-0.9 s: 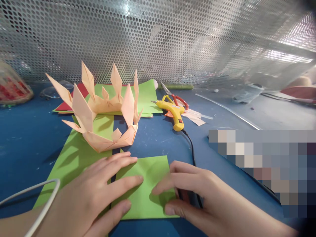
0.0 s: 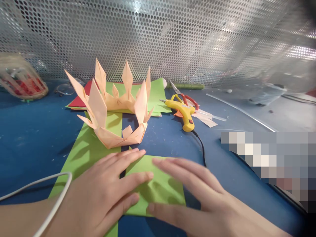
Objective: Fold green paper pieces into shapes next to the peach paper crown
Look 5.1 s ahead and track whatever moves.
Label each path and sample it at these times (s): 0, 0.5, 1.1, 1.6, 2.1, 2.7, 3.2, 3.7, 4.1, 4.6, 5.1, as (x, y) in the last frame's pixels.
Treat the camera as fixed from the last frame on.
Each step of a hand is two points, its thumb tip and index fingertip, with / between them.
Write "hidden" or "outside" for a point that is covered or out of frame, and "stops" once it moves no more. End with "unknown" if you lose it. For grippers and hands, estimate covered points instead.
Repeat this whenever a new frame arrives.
left hand: (137, 187)/(152, 173) (137, 196)/(152, 171) (137, 198)/(156, 171) (139, 207)/(157, 170) (137, 202)/(158, 172) (124, 196)/(163, 209) (128, 217)/(168, 216) (137, 201)/(164, 189) (137, 200)/(162, 183) (135, 200)/(163, 181) (137, 205)/(160, 176)
right hand: (172, 206)/(147, 210) (156, 218)/(143, 216) (167, 217)/(142, 213) (176, 208)/(151, 215) (170, 201)/(145, 183) (169, 208)/(163, 208) (175, 210)/(176, 225) (174, 207)/(166, 229) (178, 207)/(152, 230) (177, 226)/(136, 226) (165, 221)/(137, 214)

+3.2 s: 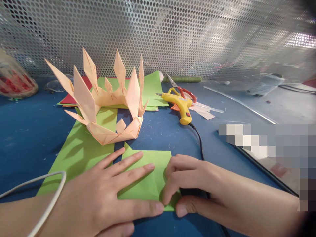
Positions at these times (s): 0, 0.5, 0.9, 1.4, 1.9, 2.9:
left hand: (124, 212)/(164, 209) (133, 196)/(160, 183) (133, 195)/(158, 177) (130, 196)/(159, 175) (133, 200)/(155, 170) (137, 202)/(155, 168)
right hand: (171, 203)/(171, 217) (171, 200)/(162, 222) (174, 200)/(147, 224) (173, 219)/(131, 221) (161, 214)/(132, 209) (164, 192)/(149, 210)

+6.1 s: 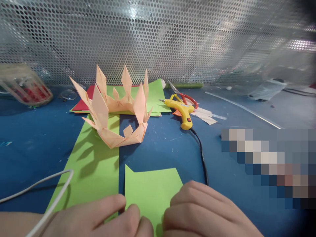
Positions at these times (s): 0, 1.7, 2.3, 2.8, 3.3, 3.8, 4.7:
folded green paper: hidden (155, 196) (166, 168) (159, 166) (132, 197) (143, 213) (153, 205)

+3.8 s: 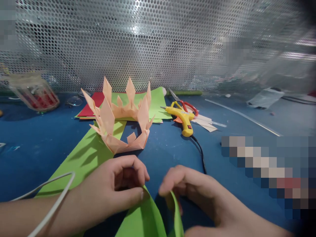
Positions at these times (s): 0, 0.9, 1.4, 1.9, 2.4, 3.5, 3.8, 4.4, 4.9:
folded green paper: (147, 219) (156, 212) (154, 215) (155, 207) (154, 206) (156, 179) (157, 183) (150, 181) (148, 177)
rectangular green paper scrap: hidden hidden hidden hidden hidden hidden hidden (187, 174) (197, 166)
left hand: (154, 191)/(143, 184) (152, 202)/(154, 204) (152, 199)/(152, 201) (150, 180)/(150, 186) (148, 187)/(133, 193) (151, 191)/(147, 153) (148, 195)/(150, 164) (147, 177)/(143, 174) (147, 176)/(143, 168)
right hand: (166, 223)/(161, 195) (161, 199)/(156, 190) (162, 197)/(161, 204) (166, 184)/(170, 191) (168, 177)/(173, 188) (178, 152)/(185, 160) (183, 152)/(183, 157) (190, 149)/(199, 164) (200, 144)/(206, 157)

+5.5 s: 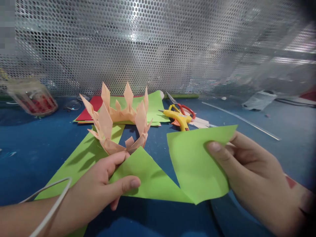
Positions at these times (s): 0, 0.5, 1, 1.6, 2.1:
folded green paper: (146, 179) (144, 177) (145, 172) (147, 178) (148, 186)
rectangular green paper scrap: (200, 163) (208, 158) (203, 134) (201, 119) (204, 120)
left hand: (142, 185)/(141, 172) (142, 185)/(141, 171) (143, 176)/(142, 155) (130, 153)/(132, 190) (133, 175)/(140, 167)
right hand: (203, 140)/(199, 146) (211, 136)/(207, 136) unknown

